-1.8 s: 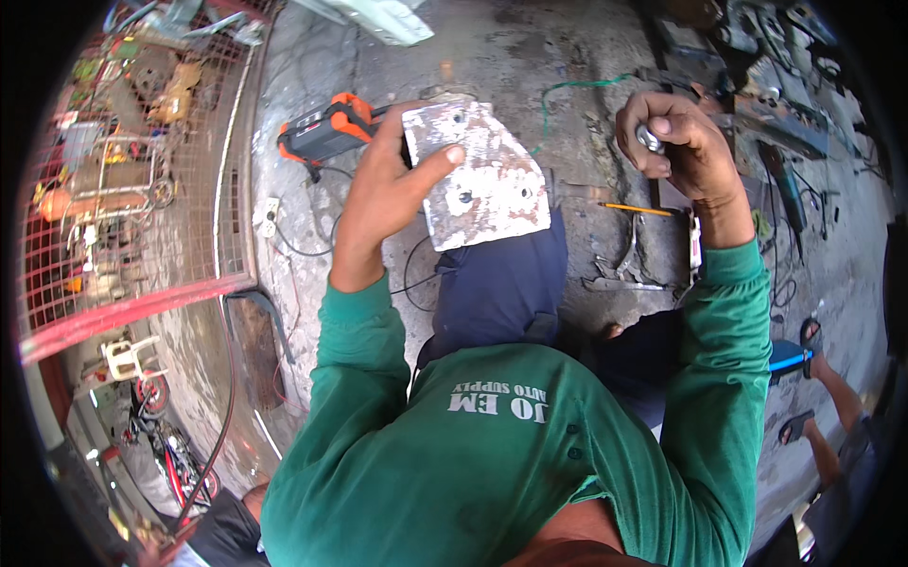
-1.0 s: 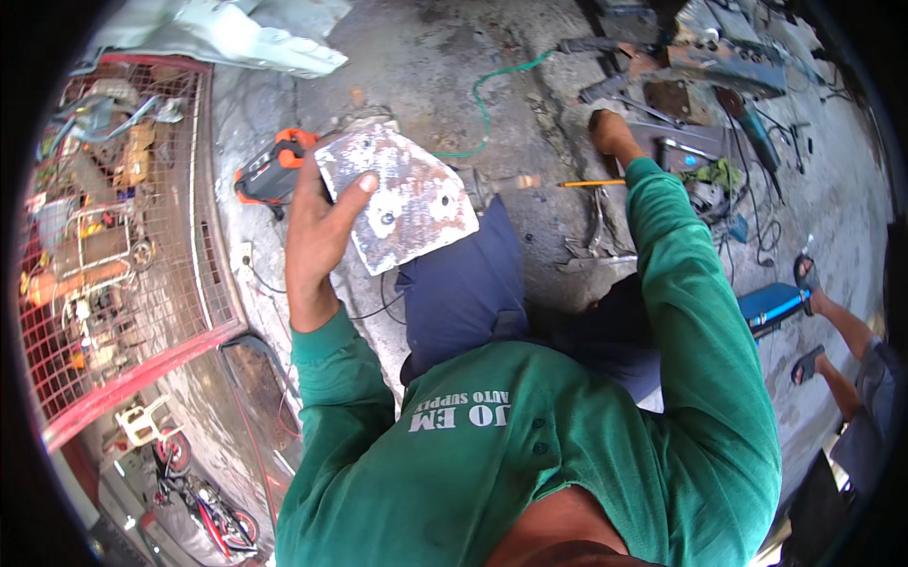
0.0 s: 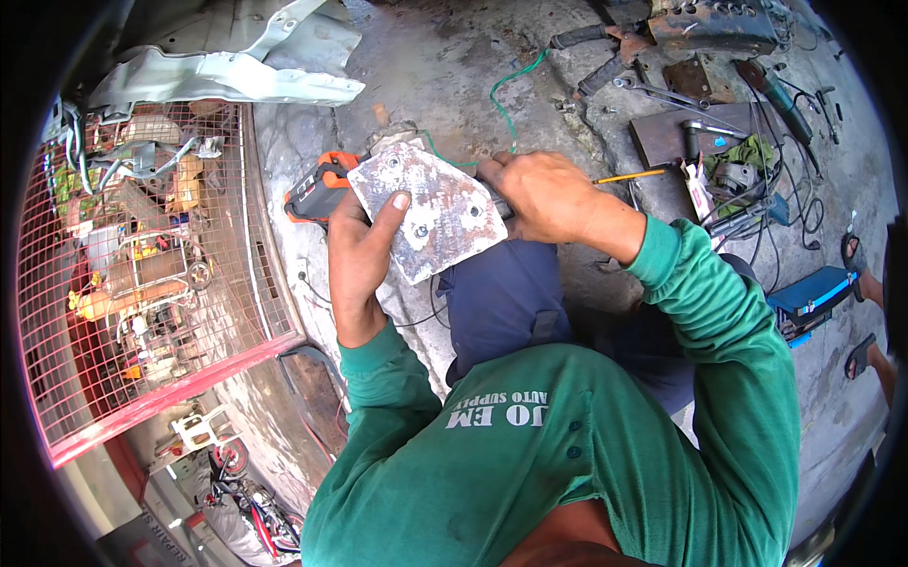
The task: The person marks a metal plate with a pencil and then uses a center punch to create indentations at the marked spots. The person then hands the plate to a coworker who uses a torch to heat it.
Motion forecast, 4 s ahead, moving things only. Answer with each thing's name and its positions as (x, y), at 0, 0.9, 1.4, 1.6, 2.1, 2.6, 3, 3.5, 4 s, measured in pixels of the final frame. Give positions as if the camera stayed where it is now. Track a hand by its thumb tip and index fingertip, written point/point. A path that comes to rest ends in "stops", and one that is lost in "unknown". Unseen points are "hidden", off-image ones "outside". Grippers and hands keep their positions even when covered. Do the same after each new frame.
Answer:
flat metal plate with holes: (427, 210) (413, 151) (439, 131) (443, 125) (309, 220) (311, 431) (329, 490) (352, 527) (363, 488)
cast metal car part with round mounts: (491, 191) (490, 145) (565, 195) (612, 179) (598, 85) (588, 72) (591, 94) (588, 61) (576, 86)
left hand: (402, 194)/(398, 175) (375, 135)/(379, 113) (377, 114)/(398, 105) (395, 112)/(410, 118) (335, 188)/(346, 192) (320, 365)/(340, 373) (306, 504)/(310, 494) (331, 545)/(341, 541) (342, 485)/(354, 483)
right hand: (505, 224)/(490, 170) (481, 191)/(490, 145) (615, 220)/(605, 181) (649, 205)/(650, 172) (608, 97)/(617, 76) (625, 84)/(630, 69) (609, 104)/(619, 98) (615, 74)/(618, 63) (531, 216)/(553, 209)

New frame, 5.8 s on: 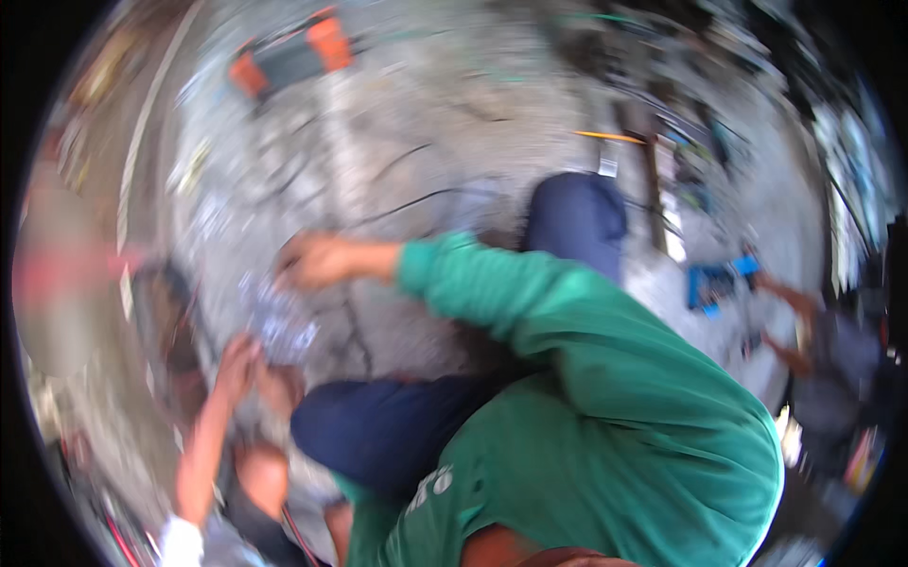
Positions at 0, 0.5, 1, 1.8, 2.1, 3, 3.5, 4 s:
flat metal plate with holes: (279, 316) (247, 373) (185, 493) (340, 502) (340, 502) (340, 502) (340, 502) (396, 518)
yellow pencil: (609, 136) (609, 136) (609, 136) (589, 109) (577, 95) (366, 564) outside outside
left hand: (250, 351)/(259, 332) (231, 417)/(229, 407) (201, 496)/(187, 470) (399, 464)/(399, 457) (468, 507)/(467, 501) (347, 406)/(346, 404) (388, 534)/(359, 511) (402, 518)/(398, 516)
right hand: (266, 299)/(275, 284) (318, 243)/(320, 235) (719, 91)/(704, 97) (583, 117)/(589, 113) (582, 83)/(580, 82) (343, 552)/(326, 515) (348, 559)/(317, 530) outside

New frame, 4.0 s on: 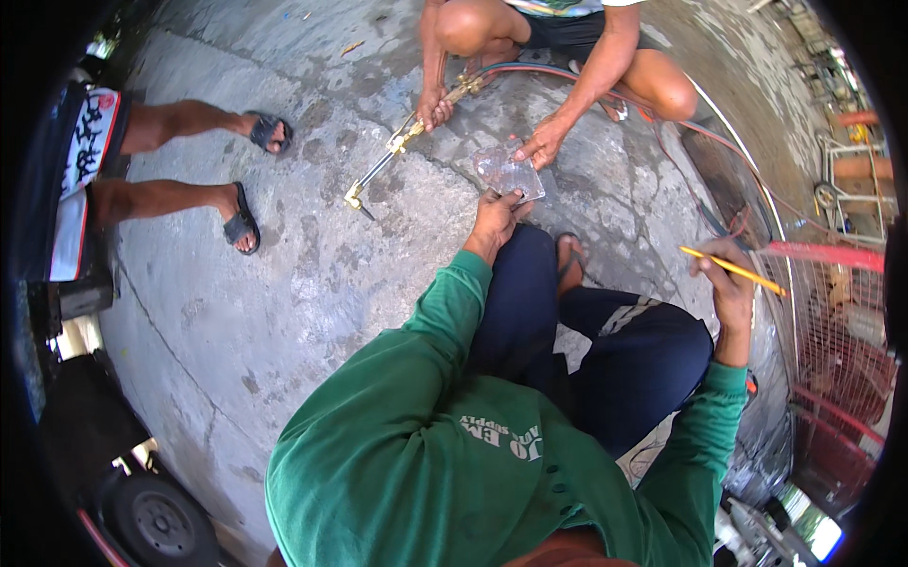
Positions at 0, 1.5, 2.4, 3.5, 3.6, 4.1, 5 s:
flat metal plate with holes: (509, 172) (475, 166) (477, 187) stops
yellow pencil: (732, 269) (498, 171) (734, 343) (744, 314) (743, 306) (732, 278) (711, 281)
left hand: (517, 189)/(515, 180) (489, 196)/(488, 190) (523, 294)/(518, 268) (507, 280)/(507, 265) (507, 282)/(507, 267) (514, 275)/(509, 249) (499, 273)/(494, 265)
right hand: (702, 261)/(699, 257) (482, 174)/(478, 170) (704, 335)/(715, 308) (734, 283)/(724, 274) (729, 281)/(719, 274) (714, 254)/(698, 254) (705, 260)/(702, 256)

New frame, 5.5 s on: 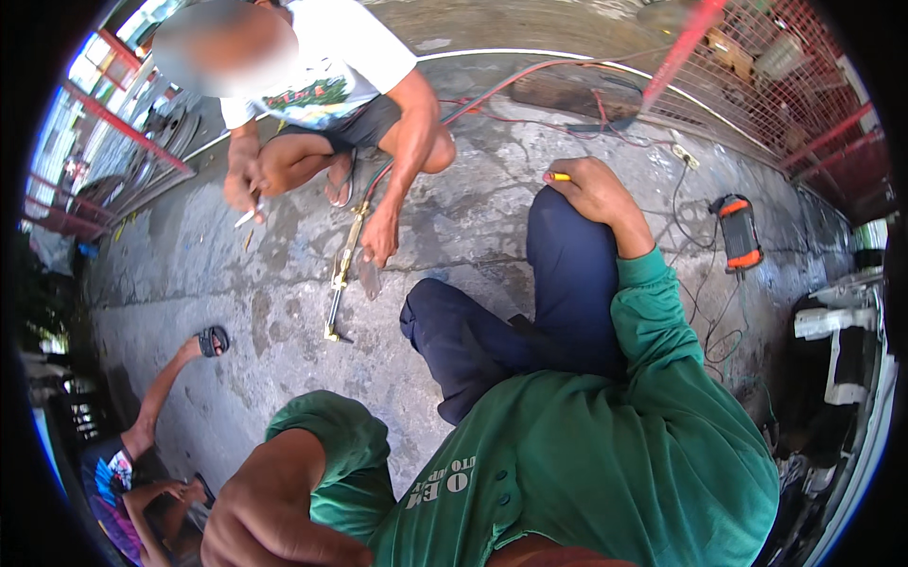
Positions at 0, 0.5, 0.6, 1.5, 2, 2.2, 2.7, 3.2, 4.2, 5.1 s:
yellow pencil: (560, 177) (561, 144) (566, 145) (586, 148) (665, 342) (590, 455) (667, 510) (711, 487) (705, 347) (626, 271)
rusty bent metal piece: hidden hidden hidden (714, 477) (714, 477) (714, 477) (714, 477) (704, 476) (673, 325) (452, 321)
left hand: outside outside (515, 466)/(531, 428) (492, 291)/(483, 277) (521, 249)/(520, 242) (523, 211)/(522, 206) (577, 294)/(574, 291) (535, 248)/(529, 244) (622, 363)/(622, 329) (437, 332)/(423, 324)
right hand: (553, 183)/(554, 177) (554, 154)/(559, 162) (555, 153)/(559, 166) (590, 164)/(592, 173) (652, 350)/(647, 360) (587, 454)/(580, 460) (668, 498)/(662, 501) (707, 487)/(702, 495) (694, 354)/(694, 338) (621, 285)/(617, 277)

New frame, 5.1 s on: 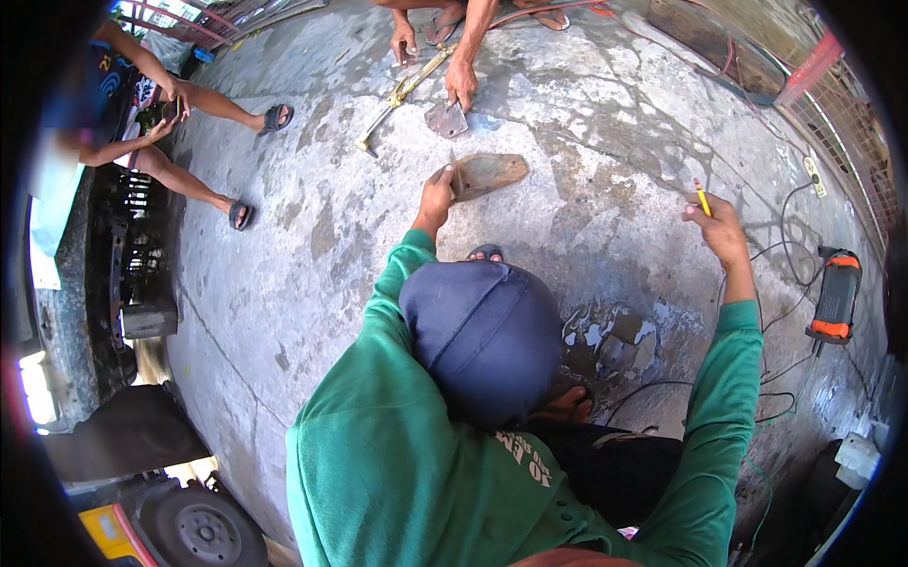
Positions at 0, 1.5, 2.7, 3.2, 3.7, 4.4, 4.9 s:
flat metal plate with holes: (447, 119) (447, 119) (447, 119) (447, 119) (447, 119) (446, 91) (421, 84)
yellow pencil: (702, 200) (752, 267) (766, 285) (761, 280) (754, 281) (752, 283) (765, 284)
rusty bent metal piece: (487, 174) (465, 159) (410, 133) stops
left hand: (462, 173)/(456, 165) (452, 153)/(446, 157) (398, 134)/(394, 142) (413, 128)/(402, 134) (406, 132)/(405, 141) (423, 140)/(412, 131) (417, 129)/(407, 133)
right hand: (690, 211)/(690, 204) (742, 263)/(740, 262) (756, 284)/(755, 287) (751, 279)/(750, 285) (743, 282)/(741, 288) (745, 286)/(743, 292) (758, 285)/(757, 289)

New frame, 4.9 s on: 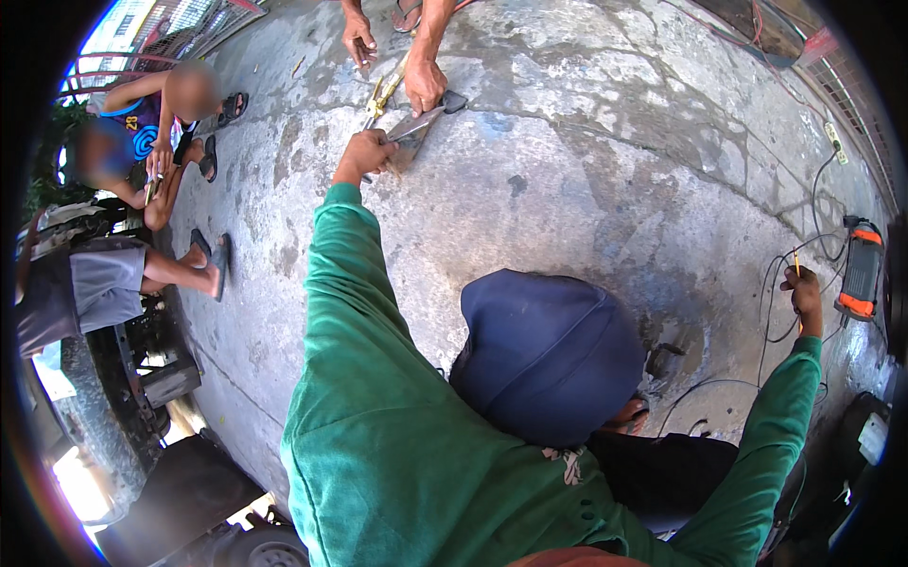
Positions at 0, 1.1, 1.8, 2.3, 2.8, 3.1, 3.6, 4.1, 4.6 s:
yellow pencil: (796, 266) (793, 276) (788, 272) (803, 261) (862, 219) (842, 325) outside outside hidden
left hand: (400, 145)/(389, 152) (401, 138)/(385, 150) (412, 150)/(371, 148) (460, 169)/(419, 142) (641, 402)/(642, 361) (609, 459)/(581, 438) (503, 533)/(492, 516) outside unknown
right hand: (790, 269)/(788, 271) (788, 280)/(786, 283) (784, 275)/(781, 277) (796, 262)/(794, 268) (861, 235)/(854, 226) (840, 338)/(830, 328) outside outside unknown

